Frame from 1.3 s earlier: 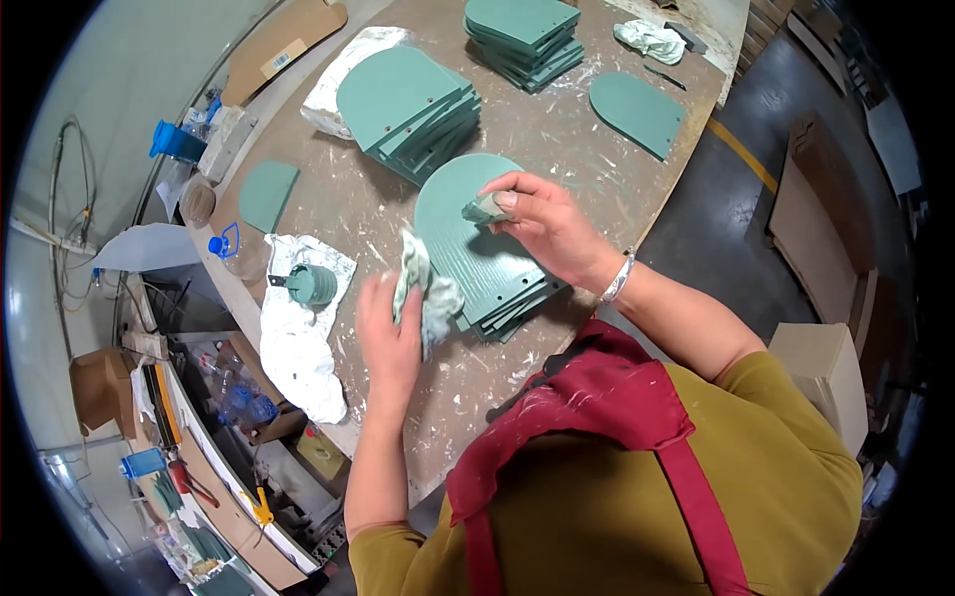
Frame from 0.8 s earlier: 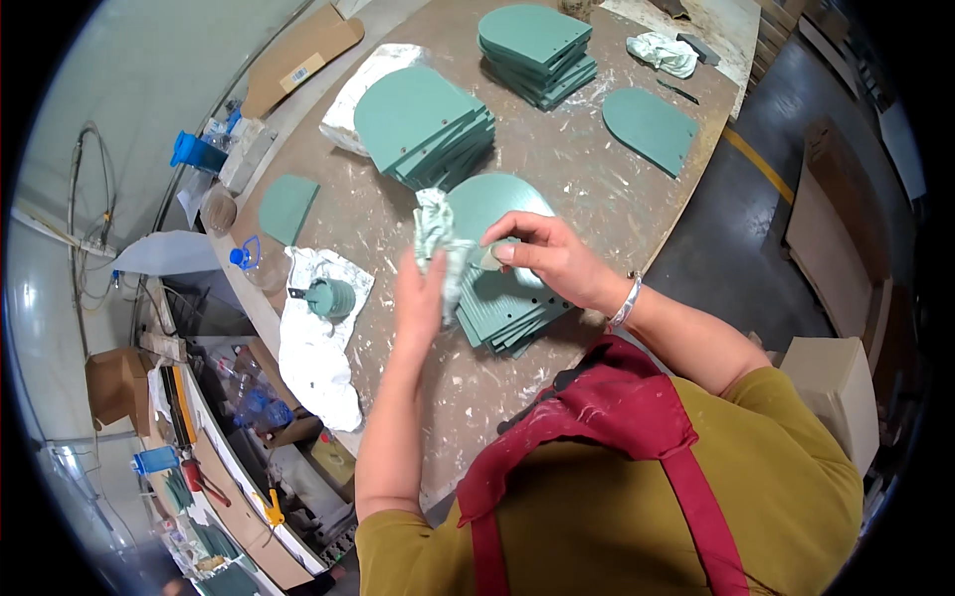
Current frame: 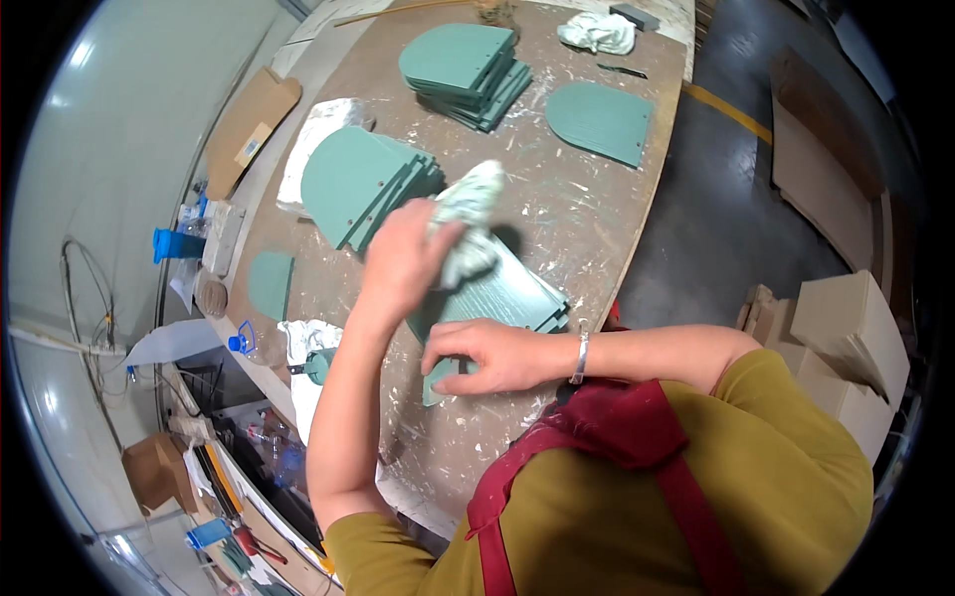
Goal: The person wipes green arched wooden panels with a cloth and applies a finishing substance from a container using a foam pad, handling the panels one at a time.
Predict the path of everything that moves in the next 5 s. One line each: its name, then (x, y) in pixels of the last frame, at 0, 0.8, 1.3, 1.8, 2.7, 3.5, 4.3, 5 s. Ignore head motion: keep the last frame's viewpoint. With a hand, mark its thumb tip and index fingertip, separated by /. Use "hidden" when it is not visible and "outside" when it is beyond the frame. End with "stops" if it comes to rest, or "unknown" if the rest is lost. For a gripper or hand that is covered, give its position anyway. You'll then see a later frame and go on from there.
green-stained wiping cloth: (466, 223) (498, 199) (430, 380) (394, 395) stops
small green foam pad: (439, 380) (432, 388) (539, 218) (533, 155) (647, 117) (630, 117) (496, 209) (403, 368)
green arched wooden panel: (600, 121) (600, 121) (600, 121) (600, 121) (606, 124) (592, 142) (458, 279) (471, 289)
left hand: (460, 232)/(448, 226) (489, 191)/(476, 175) (408, 381)/(387, 369) (387, 392)/(360, 374) (601, 155)/(580, 160) (596, 164)/(576, 165) (489, 311)/(439, 298) (555, 276)/(489, 251)
right hand: (441, 392)/(430, 373) (436, 398)/(430, 375) (555, 208)/(538, 205) (560, 144)/(546, 147) (657, 109)/(642, 108) (648, 102)/(627, 103) (504, 198)/(486, 202) (421, 359)/(412, 366)

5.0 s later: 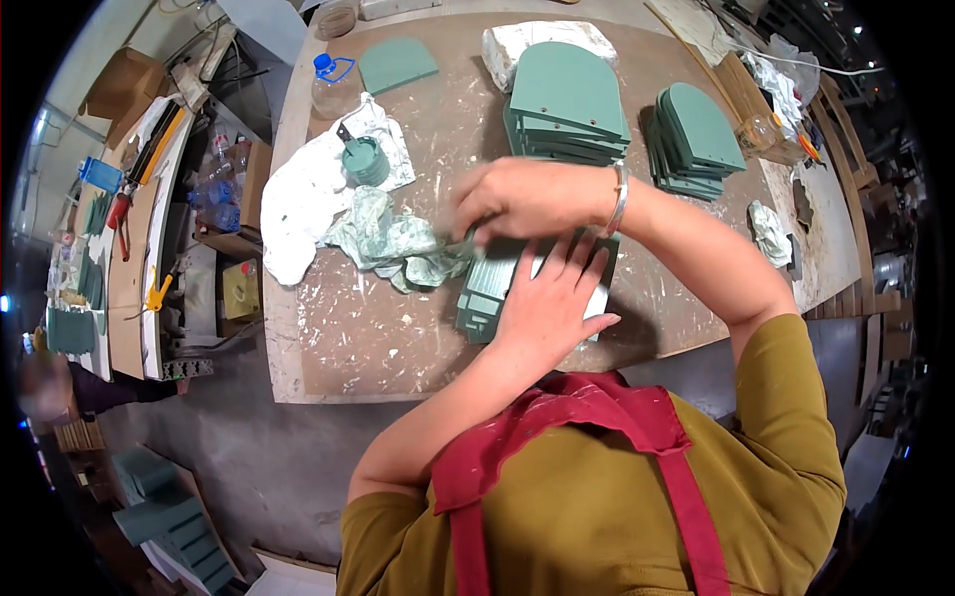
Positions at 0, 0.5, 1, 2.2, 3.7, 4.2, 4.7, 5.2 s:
small green foam pad: (460, 238) (515, 163) (543, 162) (531, 163) (630, 186) (626, 235) (609, 321) (643, 299)
left hand: (610, 318)/(598, 250) (604, 319)/(599, 253) (591, 303)/(592, 242) (590, 304)/(595, 243) (573, 276)/(575, 213) (548, 259)/(551, 200) (554, 247)/(559, 194) (557, 246)/(561, 194)
right hand: (482, 250)/(465, 246) (520, 162)/(507, 156) (545, 164)/(536, 155) (539, 163)/(535, 149) (634, 192)/(631, 181) (630, 250)/(633, 230) (617, 331)/(622, 306) (642, 319)/(646, 292)

